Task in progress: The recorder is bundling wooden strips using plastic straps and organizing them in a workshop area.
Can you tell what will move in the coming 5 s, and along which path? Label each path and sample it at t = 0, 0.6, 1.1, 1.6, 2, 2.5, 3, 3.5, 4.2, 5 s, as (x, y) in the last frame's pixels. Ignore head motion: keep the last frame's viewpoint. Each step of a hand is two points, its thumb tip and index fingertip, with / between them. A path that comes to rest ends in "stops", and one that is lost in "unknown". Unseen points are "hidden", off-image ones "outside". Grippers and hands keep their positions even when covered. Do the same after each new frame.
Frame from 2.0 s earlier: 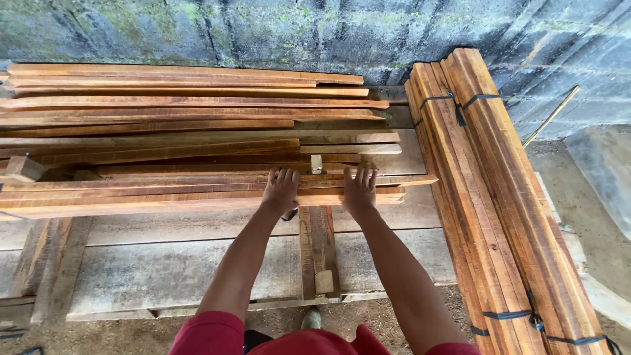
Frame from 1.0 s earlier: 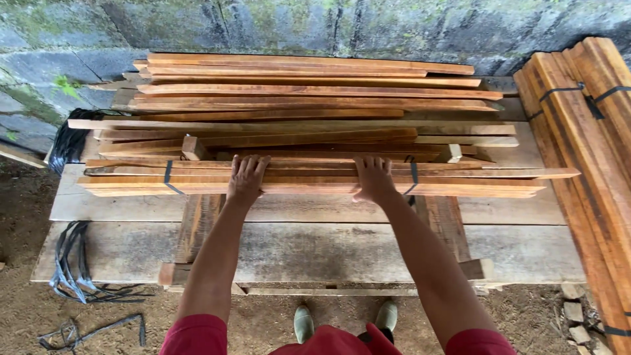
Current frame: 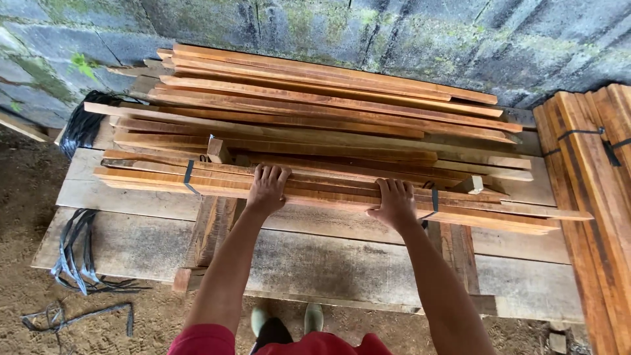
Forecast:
strapped bundle of wooden strips: (333, 191) (334, 195) (339, 197) (331, 197) (303, 194) (329, 193) (331, 196) (330, 199) (335, 203) (336, 193)
left hand: (282, 200)/(286, 172) (229, 201)/(245, 178) (162, 192)/(170, 152) (159, 192)/(167, 157) (83, 150)/(97, 137) (115, 160)/(131, 152) (114, 160)/(134, 156) (116, 156)/(127, 153) (215, 191)/(212, 168) (288, 205)/(284, 169)
right hand: (370, 212)/(379, 181) (305, 214)/(316, 175) (252, 199)/(254, 167) (247, 202)/(246, 169) (199, 193)/(177, 158) (187, 192)/(188, 158) (184, 192)/(191, 160) (189, 188)/(189, 159) (291, 207)/(276, 182) (380, 215)/(394, 188)

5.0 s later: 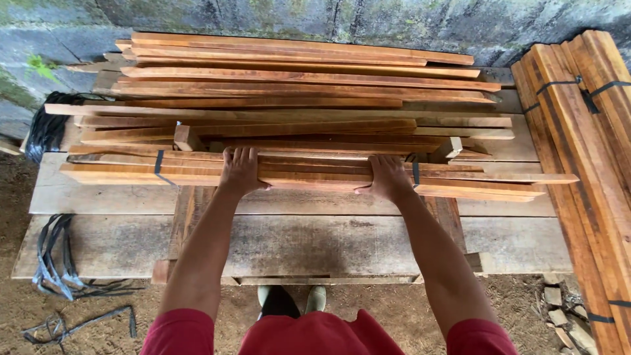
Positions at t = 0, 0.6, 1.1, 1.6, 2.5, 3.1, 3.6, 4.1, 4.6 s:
strapped bundle of wooden strips: (311, 172) (307, 171) (310, 201) (310, 189) (308, 182) stops
left hand: (265, 189)/(256, 153) (264, 188)/(253, 156) (265, 218)/(253, 187) (270, 198)/(267, 168) (283, 204)/(303, 172) (244, 206)/(235, 160) (261, 208)/(255, 159) (305, 205)/(294, 164) (301, 204)/(297, 168)
right hand: (357, 189)/(368, 160) (356, 188)/(367, 157) (363, 216)/(373, 189) (357, 199)/(363, 168) (336, 210)/(326, 171) (370, 205)/(382, 161) (358, 203)/(367, 160) (336, 207)/(339, 165) (331, 205)/(332, 165)

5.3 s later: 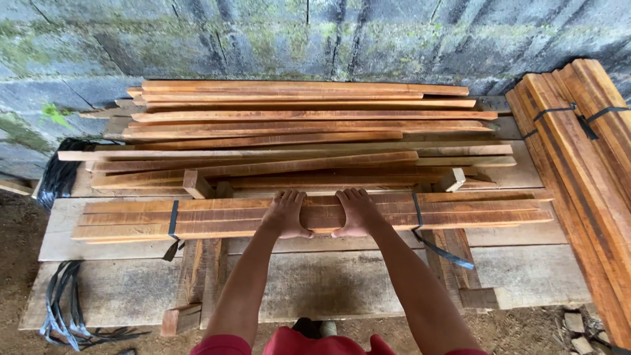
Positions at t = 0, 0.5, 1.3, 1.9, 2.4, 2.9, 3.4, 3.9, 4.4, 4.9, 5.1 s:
left hand: (311, 236)/(303, 197) (310, 238)/(304, 198) (307, 230)/(302, 189) (309, 234)/(301, 185) (312, 235)/(300, 186) (311, 235)/(300, 186) (313, 232)/(302, 185) (362, 239)/(374, 202) (363, 243)/(390, 207) stops
right hand: (337, 236)/(338, 198) (335, 236)/(337, 198) (361, 236)/(353, 191) (380, 232)/(387, 188) (380, 233)/(387, 189) (380, 232)/(386, 189) (389, 232)/(385, 192) (447, 238)/(456, 195) (456, 230)/(459, 187) stops

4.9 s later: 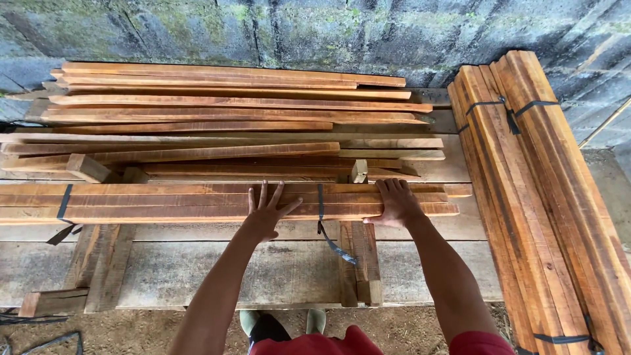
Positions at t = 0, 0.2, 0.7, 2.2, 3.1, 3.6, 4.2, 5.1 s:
strapped bundle of wooden strips: (217, 203) (217, 202) (220, 204) (220, 204) (226, 216) (218, 208) (224, 209) (217, 211)
left hand: (275, 234)/(300, 200) (277, 233)/(299, 199) (291, 230)/(294, 193) (165, 206)/(175, 188) (170, 243)/(193, 201) (174, 222)/(181, 195) (226, 224)/(228, 196) (184, 226)/(175, 201)
right hand: (370, 223)/(377, 183) (370, 224)/(376, 183) (355, 211)/(374, 177) (279, 223)/(265, 189) (278, 240)/(272, 202) (258, 224)/(265, 193) (229, 224)/(237, 194) (259, 223)/(267, 197)

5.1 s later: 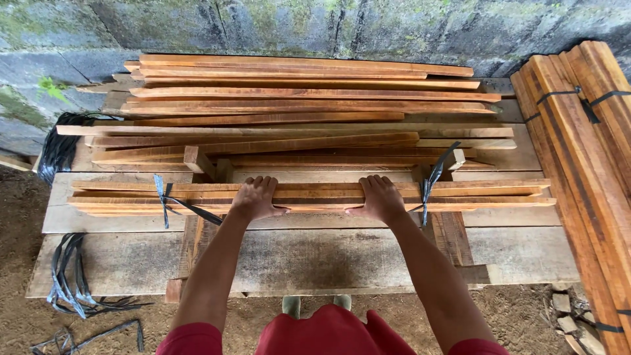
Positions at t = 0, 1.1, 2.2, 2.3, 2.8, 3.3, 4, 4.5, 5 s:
strapped bundle of wooden strips: (314, 197) (316, 197) (318, 214) (318, 212) (314, 207) (317, 194) stops
left hand: (286, 212)/(272, 187) (287, 212)/(277, 182) (287, 230)/(274, 206) (286, 229)/(274, 205) (287, 218)/(276, 195) (283, 184)/(271, 172) (280, 185)/(268, 175) (278, 185)/(268, 173) (277, 179)/(267, 168)
right hand: (352, 209)/(362, 184) (348, 209)/(362, 183) (349, 228)/(368, 205) (349, 226)/(368, 203) (346, 212)/(360, 191) (347, 190)/(362, 170) (346, 188)/(361, 173) (347, 184)/(360, 171) (348, 183)/(360, 170)

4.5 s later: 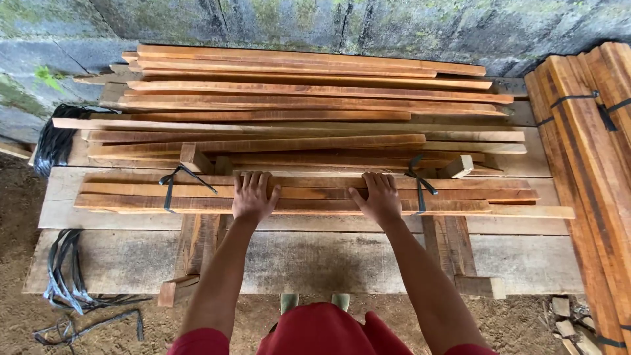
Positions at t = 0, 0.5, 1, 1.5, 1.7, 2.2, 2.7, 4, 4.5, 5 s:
strapped bundle of wooden strips: (314, 195) (316, 195) (319, 193) (318, 196) (324, 198) (337, 200) (383, 219) (514, 215) (516, 190) (552, 203)
left hand: (279, 188)/(269, 176) (277, 182)/(267, 170) (286, 216)/(283, 218) (265, 199)/(269, 209) (266, 203)/(269, 209) (280, 195)/(264, 195) (313, 190)/(296, 183) (459, 161)/(429, 172) (478, 139)/(454, 149) (527, 168)/(485, 157)
right hand: (350, 190)/(364, 177) (351, 189)/(364, 176) (343, 173)/(356, 174) (345, 175)/(372, 192) (355, 177)/(381, 195) (402, 210)/(427, 199) (429, 236)/(456, 238) (531, 253)/(539, 193) (521, 217)/(523, 175) (551, 233)/(567, 186)

